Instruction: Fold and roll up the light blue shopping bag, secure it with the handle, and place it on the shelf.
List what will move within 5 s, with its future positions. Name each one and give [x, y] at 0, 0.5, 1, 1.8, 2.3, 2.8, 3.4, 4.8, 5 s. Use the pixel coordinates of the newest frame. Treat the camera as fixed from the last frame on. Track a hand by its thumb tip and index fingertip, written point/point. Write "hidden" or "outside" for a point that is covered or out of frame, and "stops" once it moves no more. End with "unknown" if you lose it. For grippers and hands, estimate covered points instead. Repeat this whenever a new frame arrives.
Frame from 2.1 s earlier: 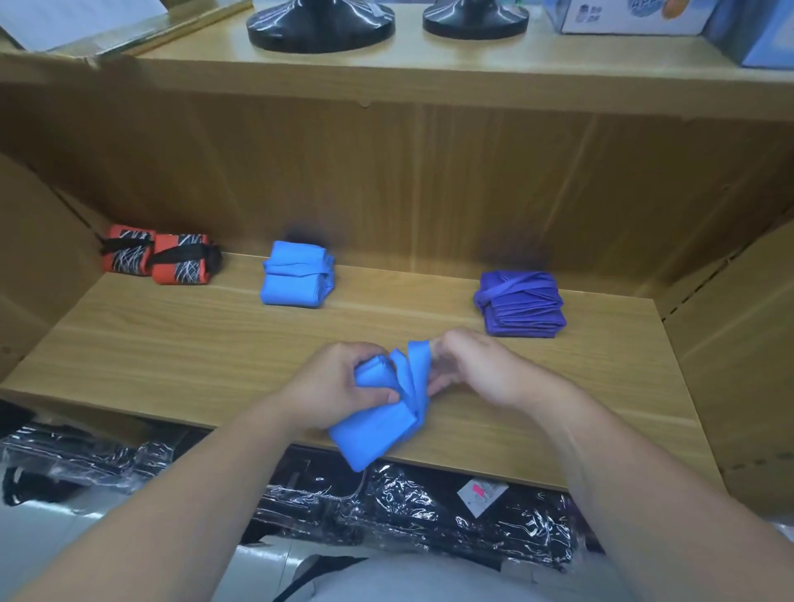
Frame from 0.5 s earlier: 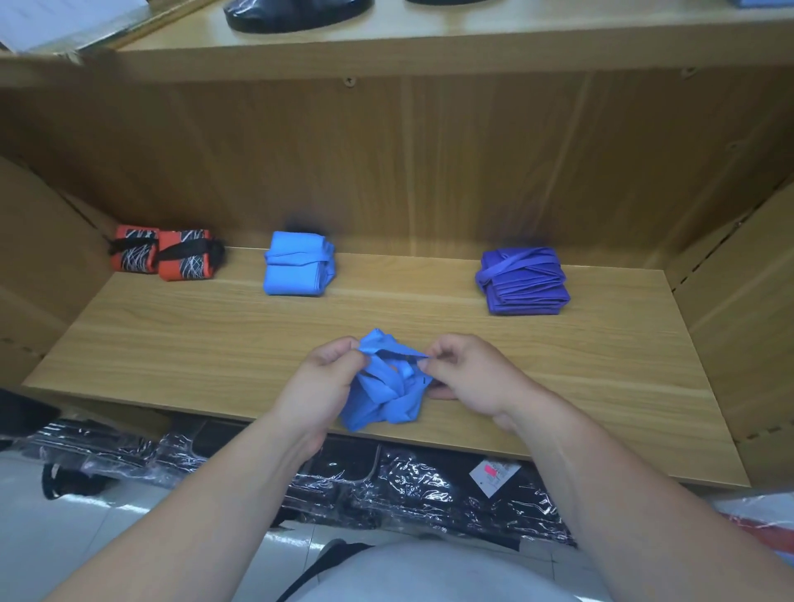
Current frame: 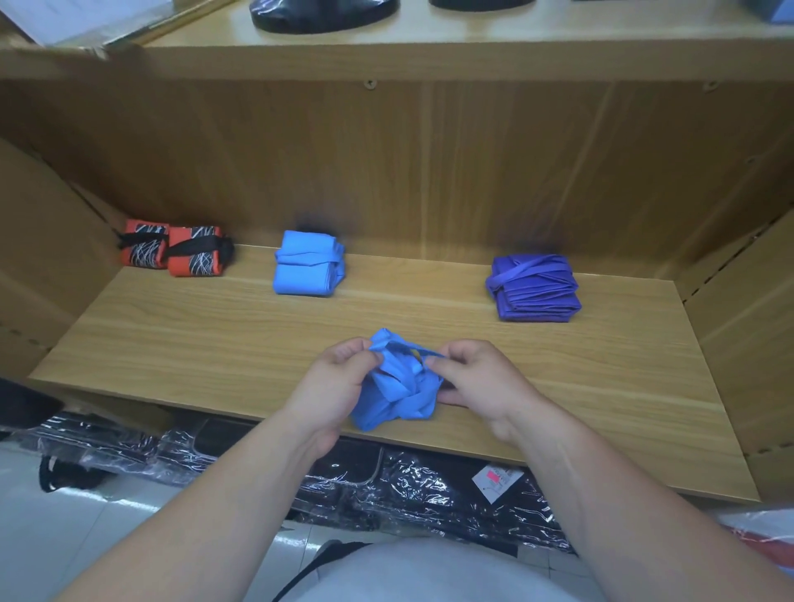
light blue shopping bag: [397, 381] [393, 373] [390, 363] [392, 367] [392, 374] [400, 373] [409, 367] [404, 323] [395, 312]
left hand: [382, 358]/[390, 363] [371, 352]/[380, 355] [385, 335]/[388, 345] [377, 319]/[376, 340] [383, 330]/[382, 343] [375, 330]/[379, 343] [373, 334]/[382, 332] [418, 304]/[399, 292] [394, 291]/[385, 289]
right hand: [426, 359]/[424, 369] [419, 351]/[406, 356] [401, 333]/[403, 350] [396, 333]/[428, 356] [408, 326]/[426, 350] [411, 322]/[428, 342] [427, 313]/[426, 358] [420, 318]/[413, 288] [396, 328]/[419, 289]

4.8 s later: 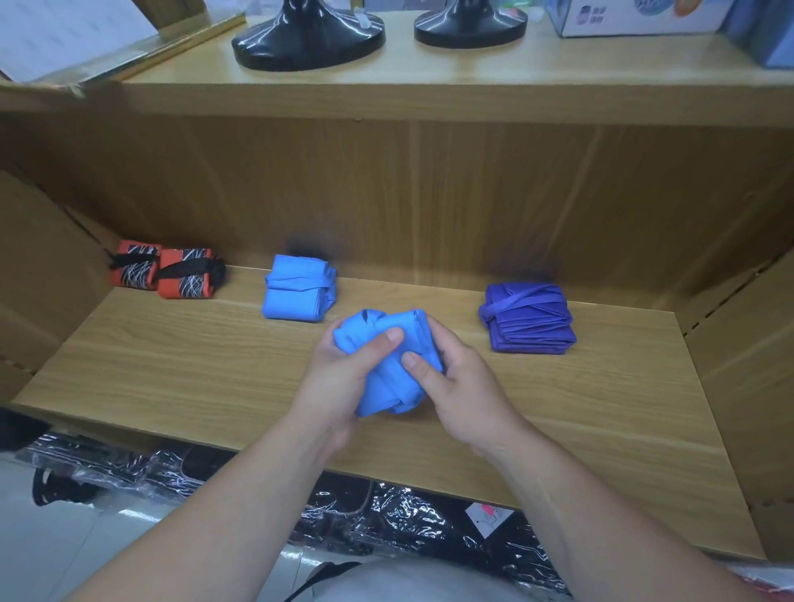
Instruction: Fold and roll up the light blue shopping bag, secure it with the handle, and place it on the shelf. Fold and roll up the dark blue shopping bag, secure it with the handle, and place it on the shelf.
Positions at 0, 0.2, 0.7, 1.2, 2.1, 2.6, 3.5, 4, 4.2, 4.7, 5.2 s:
light blue shopping bag: [388, 360] [380, 348] [358, 350] [365, 325] [364, 297] [365, 290] stops
left hand: [402, 341]/[385, 325] [379, 324]/[372, 320] [339, 311]/[337, 325] [287, 292]/[289, 285] [300, 308]/[309, 279] [363, 349]/[373, 312] outside outside outside outside outside
right hand: [406, 353]/[400, 321] [381, 364]/[406, 321] [360, 340]/[376, 311] [353, 305]/[380, 293] [319, 329]/[345, 291] [412, 394]/[443, 365] outside outside outside outside outside

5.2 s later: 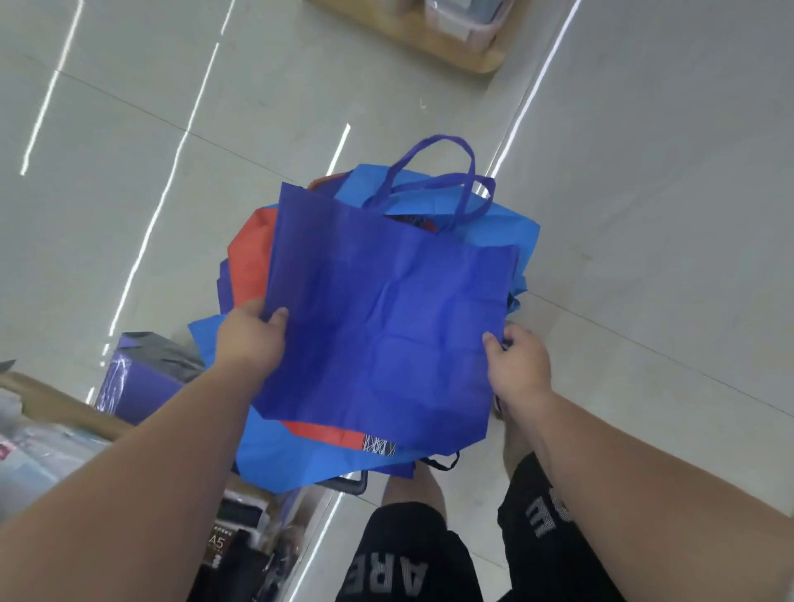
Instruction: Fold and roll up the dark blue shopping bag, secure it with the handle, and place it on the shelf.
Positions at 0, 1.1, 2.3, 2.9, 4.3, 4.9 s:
dark blue shopping bag: [385, 323] hidden hidden hidden outside outside

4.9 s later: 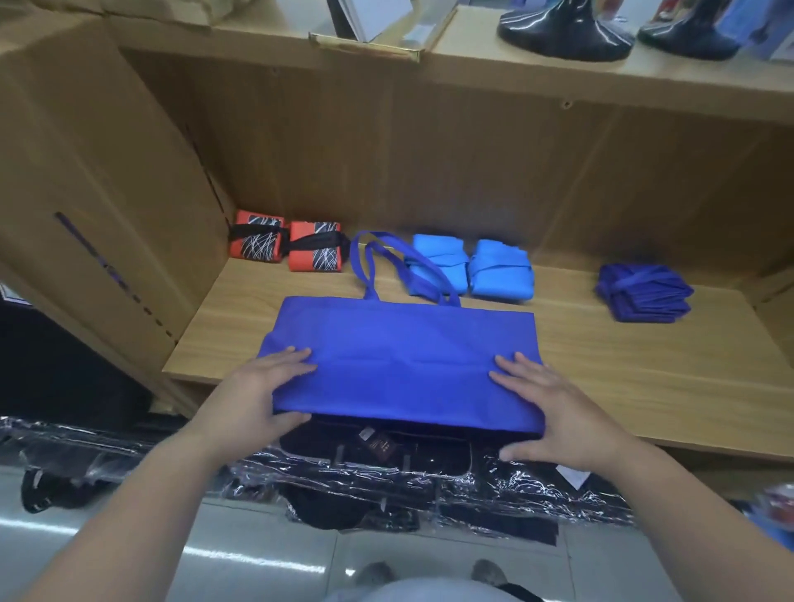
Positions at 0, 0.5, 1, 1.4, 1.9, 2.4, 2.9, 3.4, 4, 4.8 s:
dark blue shopping bag: [403, 360] [410, 356] [412, 354] [417, 357] [421, 359] [404, 353] [404, 348] [447, 335] [469, 347] [478, 349]
left hand: [308, 421]/[317, 366] [298, 351]/[281, 363] [303, 333]/[286, 327] [336, 340]/[301, 328] [340, 344]/[306, 320] [297, 323]/[306, 317] [287, 311]/[294, 310] [412, 289]/[410, 258] [516, 376]/[501, 343] [523, 428]/[503, 364]
right hand: [499, 452]/[489, 371] [529, 393]/[527, 377] [528, 325]/[538, 351] [523, 341]/[543, 320] [420, 392]/[404, 347] [404, 403]/[401, 346] [406, 402]/[395, 353] [478, 371]/[477, 357] [525, 373]/[528, 308] [523, 371]/[510, 361]

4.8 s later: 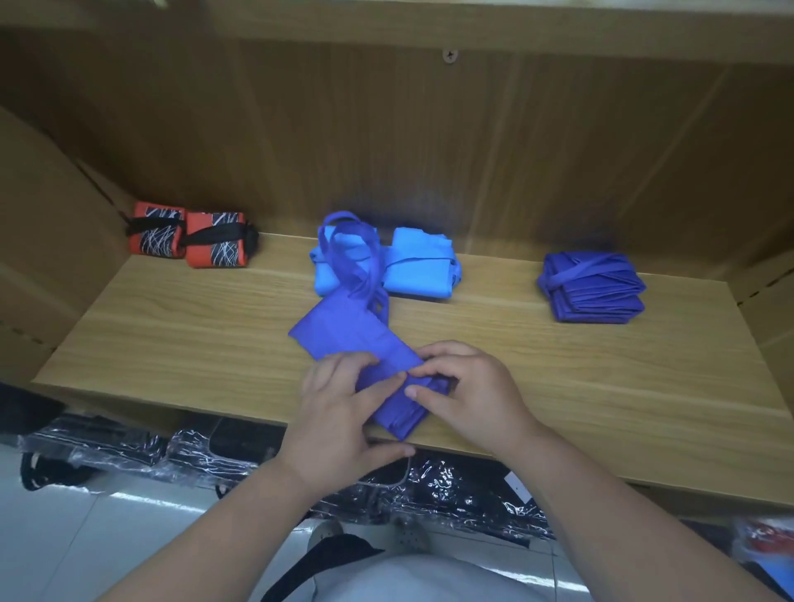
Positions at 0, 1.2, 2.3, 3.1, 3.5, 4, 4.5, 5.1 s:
dark blue shopping bag: [367, 360] [370, 384] [381, 391] [327, 359] [325, 297] [367, 332] [383, 370] [391, 369]
left hand: [413, 453]/[401, 375] [354, 345]/[348, 347] [365, 343]/[358, 325] [312, 316]/[306, 314] [296, 263]/[297, 269] [357, 295]/[372, 291] [366, 351]/[343, 320] [398, 351]/[408, 356]
right hand: [410, 388]/[408, 373] [379, 361]/[384, 344] [389, 369]/[404, 358] [448, 348]/[449, 359] [401, 389]/[419, 387] [582, 226]/[434, 259] [471, 296]/[400, 341] [415, 323]/[395, 349]

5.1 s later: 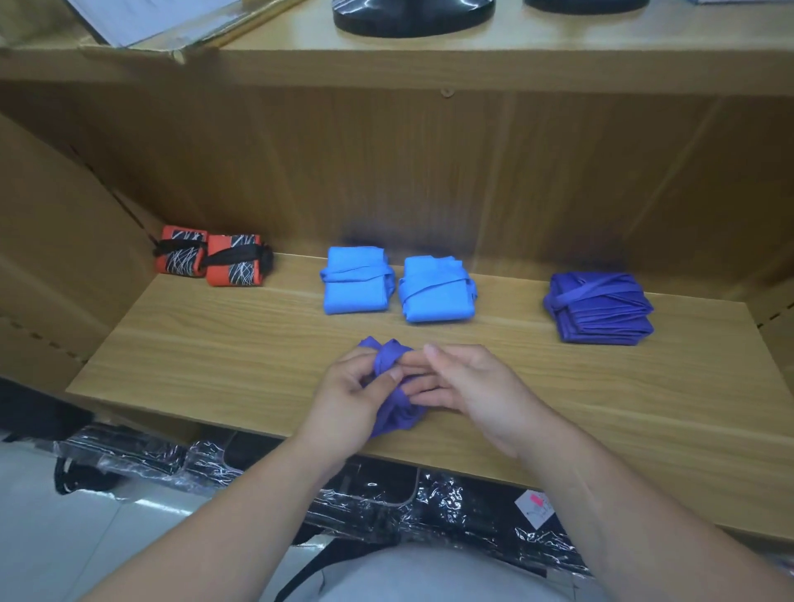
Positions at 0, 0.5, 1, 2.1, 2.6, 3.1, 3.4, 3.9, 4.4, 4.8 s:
dark blue shopping bag: [391, 387] [390, 394] [391, 388] [371, 393] [362, 379] [379, 390] [375, 384] [381, 395] [378, 400] [379, 405]
left hand: [398, 370]/[409, 374] [387, 376]/[387, 393] [387, 362]/[394, 379] [360, 358]/[357, 384] [333, 341]/[345, 357] [365, 348]/[358, 329] [366, 333]/[384, 342] [370, 346]/[378, 354] [364, 348]/[376, 359] [367, 352]/[374, 368]
right hand: [414, 343]/[395, 368] [418, 376]/[414, 382] [423, 359]/[418, 384] [391, 334]/[398, 367] [374, 332]/[386, 358] [399, 337]/[403, 370] [394, 334]/[396, 365] [397, 333]/[412, 367] [385, 363]/[387, 350] [393, 358]/[389, 366]

